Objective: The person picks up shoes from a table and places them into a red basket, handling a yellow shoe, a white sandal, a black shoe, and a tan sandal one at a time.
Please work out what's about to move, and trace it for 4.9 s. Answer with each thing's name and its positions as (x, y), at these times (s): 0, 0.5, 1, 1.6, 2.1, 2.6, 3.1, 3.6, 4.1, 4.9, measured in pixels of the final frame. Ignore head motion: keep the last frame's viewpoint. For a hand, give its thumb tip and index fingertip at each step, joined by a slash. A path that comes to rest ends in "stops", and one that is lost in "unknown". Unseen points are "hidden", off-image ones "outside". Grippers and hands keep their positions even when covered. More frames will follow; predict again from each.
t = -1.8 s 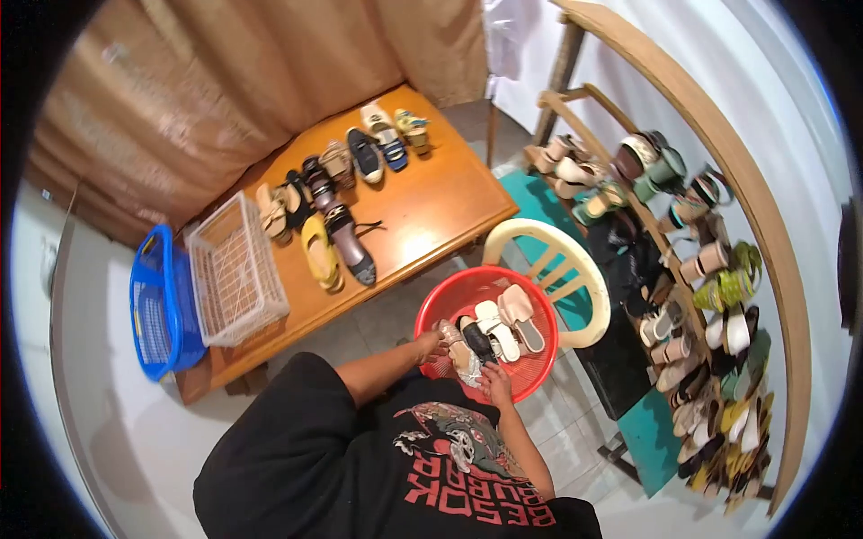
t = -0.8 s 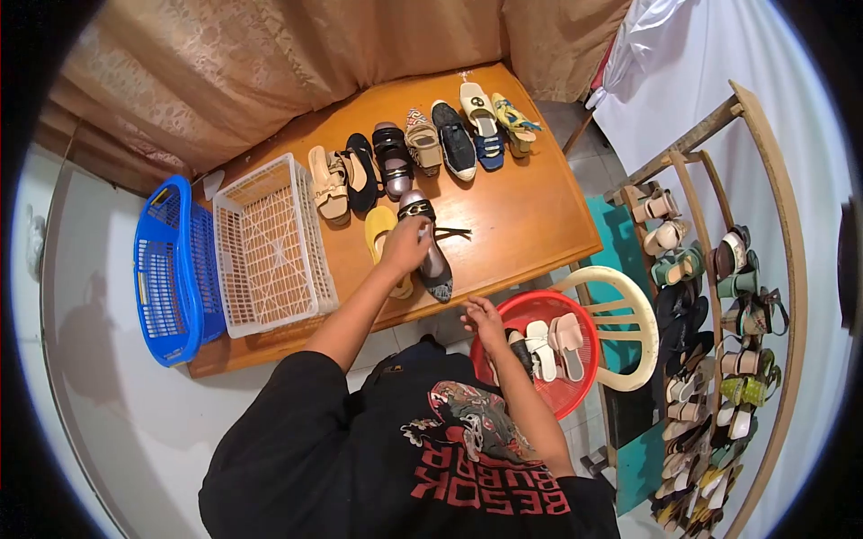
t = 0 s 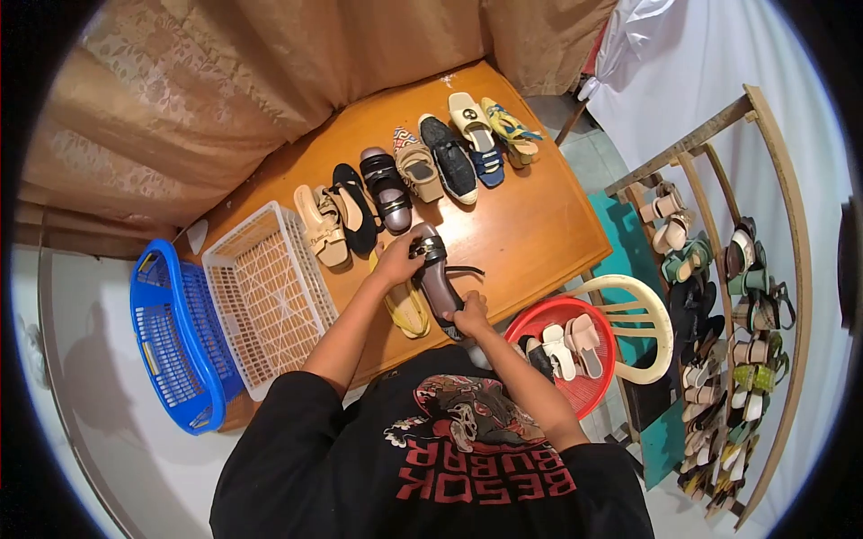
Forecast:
black heeled sandals with gold chain: (440, 280) (463, 271) (470, 278) (507, 291) (542, 342) (573, 354) (550, 377) (520, 384) (511, 376) (512, 375)
left hand: (419, 258)/(416, 234) (435, 216)/(437, 203) (457, 213)/(472, 207) (516, 232)/(530, 226) (554, 301)/(566, 289) (579, 336)/(588, 318) (552, 364)/(562, 348) (528, 366)/(536, 354) (519, 351)/(519, 344) (518, 360)/(513, 344)
right hand: (447, 314)/(467, 298) (471, 316)/(474, 293) (497, 325)/(497, 302) (531, 340)/(530, 320) (572, 384)/(567, 373) (613, 398)/(606, 385) (585, 415)/(586, 405) (554, 419)/(554, 415) (548, 404)/(548, 401) (545, 402)/(550, 396)

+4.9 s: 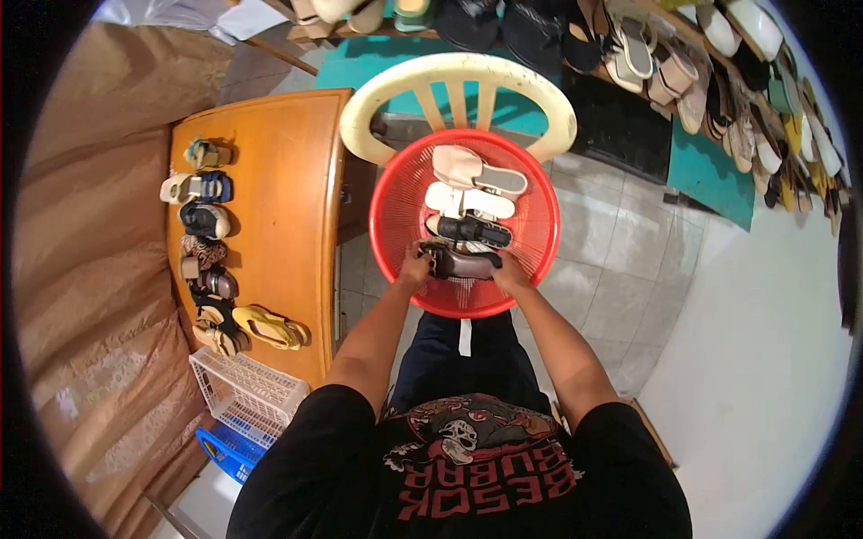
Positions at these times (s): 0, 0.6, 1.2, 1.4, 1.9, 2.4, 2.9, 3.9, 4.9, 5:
yellow flat shoes: (270, 327) (270, 327) (270, 327) (270, 327) (270, 327) (266, 327) (271, 323) (232, 331) (218, 301) (229, 295)
left hand: (430, 255)/(419, 243) (410, 286)/(406, 272) (375, 332)/(372, 319) (361, 351)/(357, 337) (307, 368)/(303, 360) (272, 340)/(269, 338) (247, 329)/(247, 324) (230, 341)/(235, 325) (214, 335)/(204, 304) (224, 326)/(217, 294)
right hand: (493, 268)/(499, 253) (496, 286)/(494, 279) (426, 295)/(421, 288) (401, 304)/(397, 300) (336, 323)/(334, 315) (276, 352)/(268, 332) (289, 332)/(287, 324) (238, 352)/(229, 346) (246, 344)/(223, 307) (255, 344)/(237, 305)

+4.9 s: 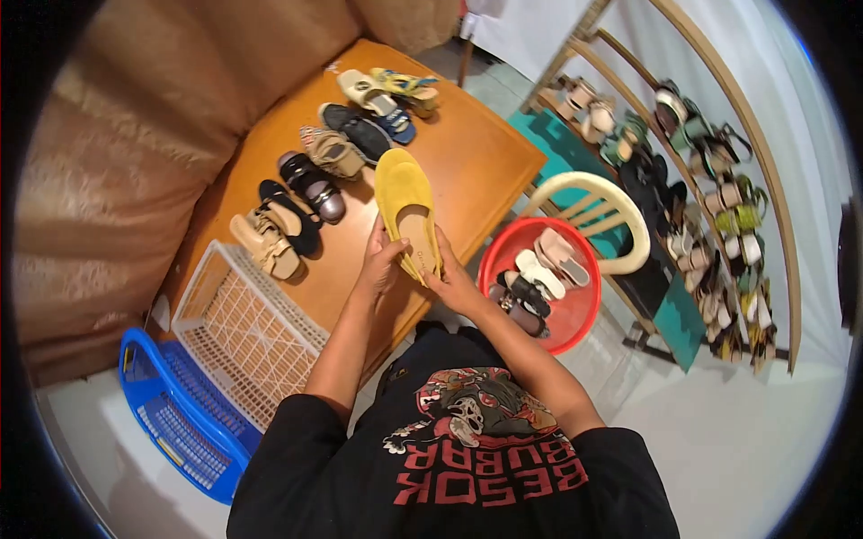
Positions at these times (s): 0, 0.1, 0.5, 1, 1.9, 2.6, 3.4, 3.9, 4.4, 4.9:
yellow flat shoes: (409, 216) (426, 219) (468, 267) (512, 311) (525, 308) (540, 292) stops
left hand: (407, 240)/(397, 205) (425, 241)/(417, 209) (477, 260)/(458, 198) (513, 307)/(497, 261) (521, 302)/(503, 270) (537, 288)/(519, 264) (531, 295)/(525, 266) (512, 309)/(509, 294) (502, 332)/(494, 315) (450, 317)/(446, 303)
right hand: (425, 272)/(438, 225) (444, 277)/(453, 234) (488, 315)/(493, 274) (532, 344)/(534, 309) (550, 328)/(548, 326) (562, 303)/(558, 301) (550, 320)/(545, 316) (566, 327)/(560, 322) (551, 311)/(543, 308) (495, 301)/(486, 292)

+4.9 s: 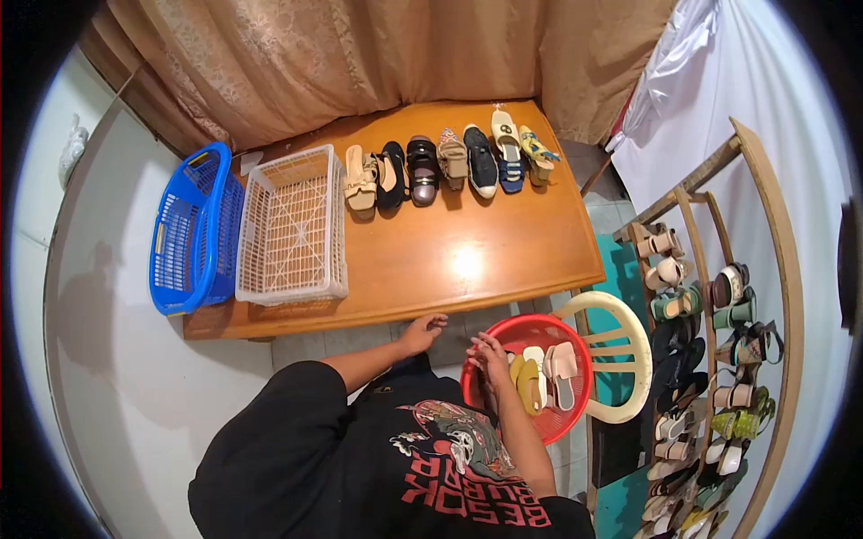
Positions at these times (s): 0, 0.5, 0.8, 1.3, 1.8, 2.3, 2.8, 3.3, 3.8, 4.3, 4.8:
tan strappy sandals: (360, 181) (360, 181) (360, 181) (359, 180) (362, 181) (361, 182) (365, 159) (408, 147) (480, 174) (525, 249) (510, 340)
left hand: (439, 331)/(445, 319) (397, 259)/(402, 255) (366, 230)/(368, 226) (348, 189)/(359, 187) (353, 195)/(362, 197) (361, 200)/(354, 210) (365, 187)/(367, 176) (397, 178)/(401, 162) (458, 216)/(463, 187) (489, 291)/(498, 254) (534, 304)/(535, 282)
right hand: (482, 345)/(480, 335) (417, 273)/(418, 267) (387, 244)/(388, 239) (363, 206)/(371, 206) (363, 203)/(368, 203) (360, 204)/(361, 205) (371, 202)/(374, 186) (398, 190)/(414, 170) (476, 211)/(481, 197) (513, 298)/(527, 277) (498, 380)/(515, 360)

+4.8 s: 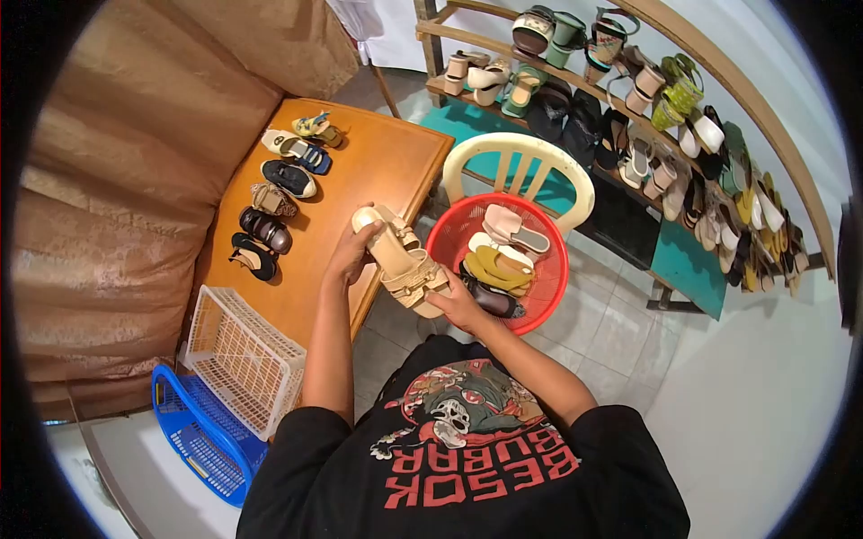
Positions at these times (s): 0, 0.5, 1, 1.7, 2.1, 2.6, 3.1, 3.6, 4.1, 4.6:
tan strappy sandals: (402, 260) (421, 269) (484, 288) (517, 250) (514, 254) (509, 256) stops
left hand: (377, 221)/(372, 206) (388, 227)/(400, 230) (461, 250)/(467, 262) (492, 222)/(488, 233) (490, 228)/(485, 234) (484, 230)/(478, 236) (479, 239)/(476, 237) (452, 254)/(449, 250) (403, 289)/(402, 285) (373, 323)/(379, 317)
right hand: (425, 294)/(424, 268) (446, 289)/(447, 278) (512, 308)/(512, 303) (544, 259)/(541, 258) (535, 268)/(537, 264) (528, 271)/(534, 267) (530, 270)/(532, 269) (510, 301)/(508, 298) (502, 302)/(499, 299) (438, 314)/(441, 304)

